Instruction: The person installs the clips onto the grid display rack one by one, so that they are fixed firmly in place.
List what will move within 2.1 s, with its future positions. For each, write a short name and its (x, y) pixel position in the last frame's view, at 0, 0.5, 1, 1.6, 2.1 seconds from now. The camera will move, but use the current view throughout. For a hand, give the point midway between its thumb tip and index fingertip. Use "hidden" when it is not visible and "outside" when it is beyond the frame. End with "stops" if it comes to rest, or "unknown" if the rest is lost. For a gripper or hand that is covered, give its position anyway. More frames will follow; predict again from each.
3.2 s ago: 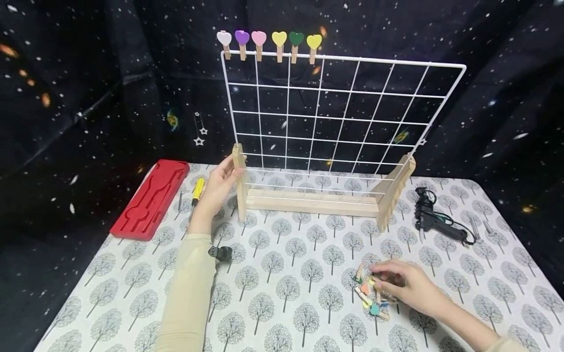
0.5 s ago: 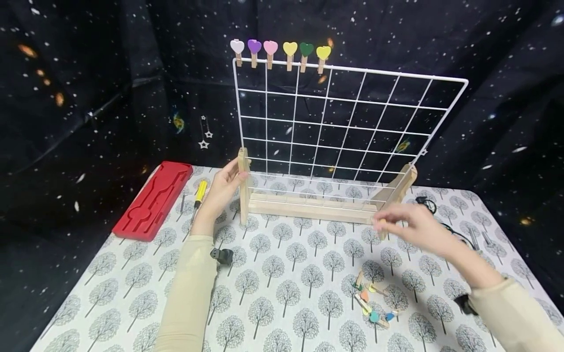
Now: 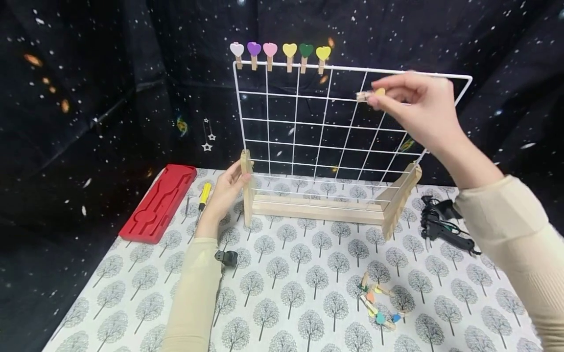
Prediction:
golden yellow heart clip: (370, 95) (350, 57) (346, 59) (340, 63) (340, 63)
right hand: (367, 99) (347, 49) (343, 50) (333, 55) (334, 57)

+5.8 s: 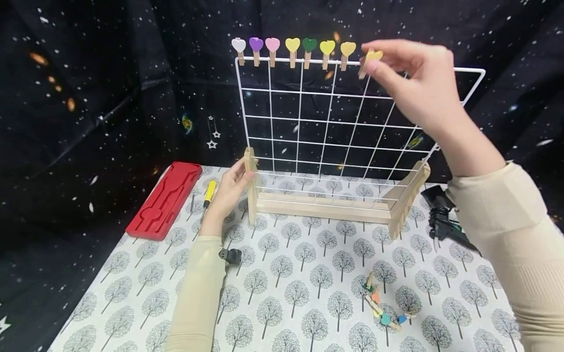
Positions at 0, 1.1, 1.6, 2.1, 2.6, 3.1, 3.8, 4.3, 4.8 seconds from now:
orange heart clip: (375, 295) (375, 295) (375, 295) (375, 295) (375, 295) (377, 297) (383, 292) (379, 223) (389, 106)
right hand: (359, 63) (357, 54) (361, 49) (354, 147) (371, 267) (368, 296) (375, 290) (371, 221) (387, 109)

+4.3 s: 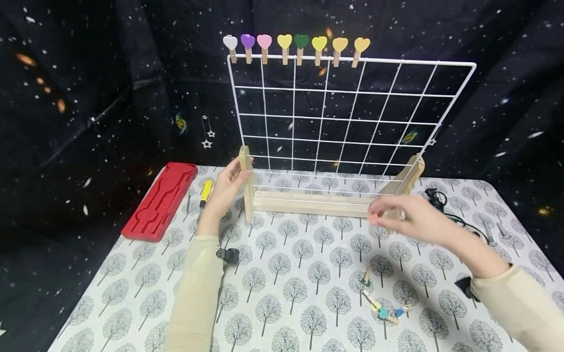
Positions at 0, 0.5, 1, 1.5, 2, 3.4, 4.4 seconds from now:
orange heart clip: (375, 218) (382, 102) (385, 41) (380, 50) stops
right hand: (366, 216) (379, 105) (382, 40) (378, 44) (374, 50) (364, 222) (359, 276)

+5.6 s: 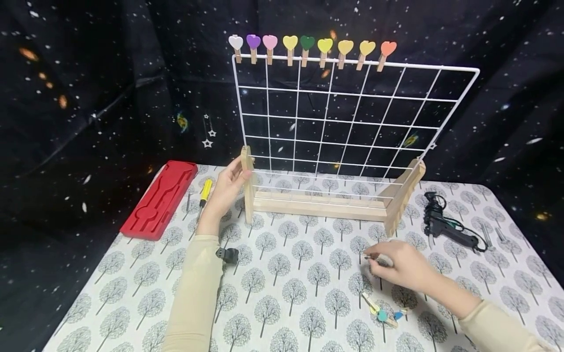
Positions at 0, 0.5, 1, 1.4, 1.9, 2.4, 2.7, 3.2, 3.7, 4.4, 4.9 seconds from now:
dark green heart clip: (371, 256) (403, 145) (422, 40) (410, 53) stops
blue heart clip: (399, 314) (399, 314) (399, 314) (399, 314) (399, 314) (399, 314) (399, 314) (399, 314) (399, 314) (401, 314) (396, 262)
right hand: (362, 254) (399, 142) (421, 39) (409, 49) (405, 54) (409, 49) (406, 84) (372, 242) (391, 307) (389, 311) (385, 259)

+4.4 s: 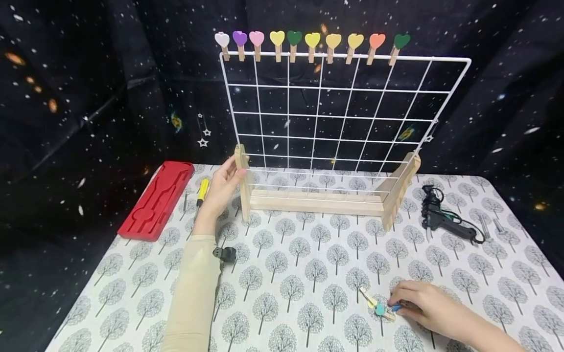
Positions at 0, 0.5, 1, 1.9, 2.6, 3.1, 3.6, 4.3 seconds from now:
blue heart clip: (397, 308) (391, 257) (410, 131) (431, 41) (424, 49) stops
right hand: (386, 305) (381, 254) (401, 133) (424, 40) (416, 48) (421, 43) (398, 133) (373, 300)

